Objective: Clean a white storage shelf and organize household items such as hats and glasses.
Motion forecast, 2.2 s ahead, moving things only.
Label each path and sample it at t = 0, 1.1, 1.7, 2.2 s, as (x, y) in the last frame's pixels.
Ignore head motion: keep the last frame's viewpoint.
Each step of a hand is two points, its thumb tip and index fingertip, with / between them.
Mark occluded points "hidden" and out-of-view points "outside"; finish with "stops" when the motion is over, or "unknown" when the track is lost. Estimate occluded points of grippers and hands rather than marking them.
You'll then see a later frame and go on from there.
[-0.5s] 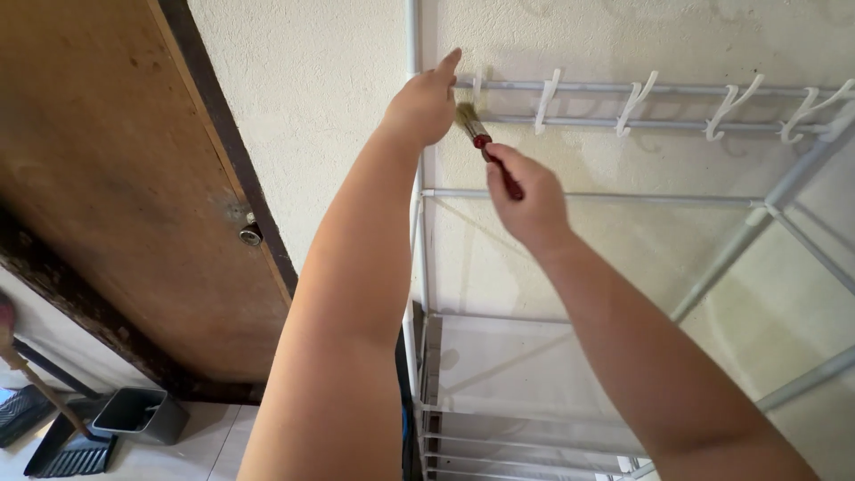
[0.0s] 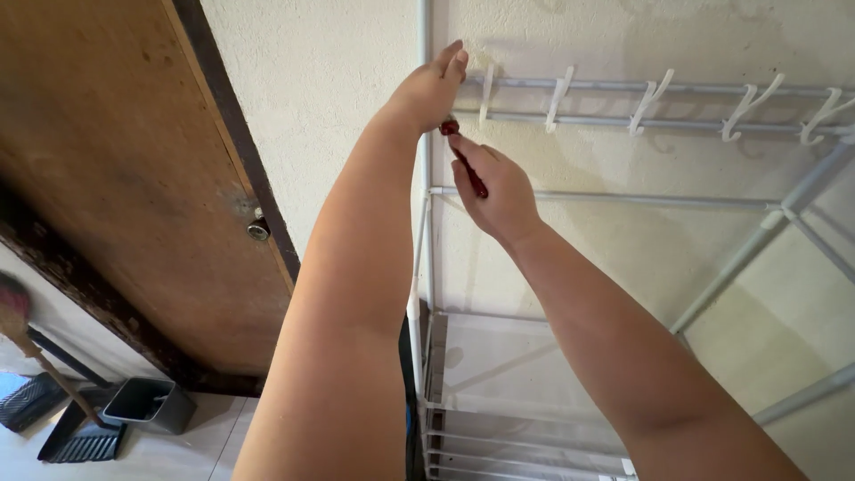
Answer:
small brush with dark red handle: (457, 144) (458, 180) (453, 191) (452, 191)
right hand: (456, 170)/(453, 149) (463, 175)/(456, 182) (456, 193)/(454, 195) (458, 193)/(450, 189)

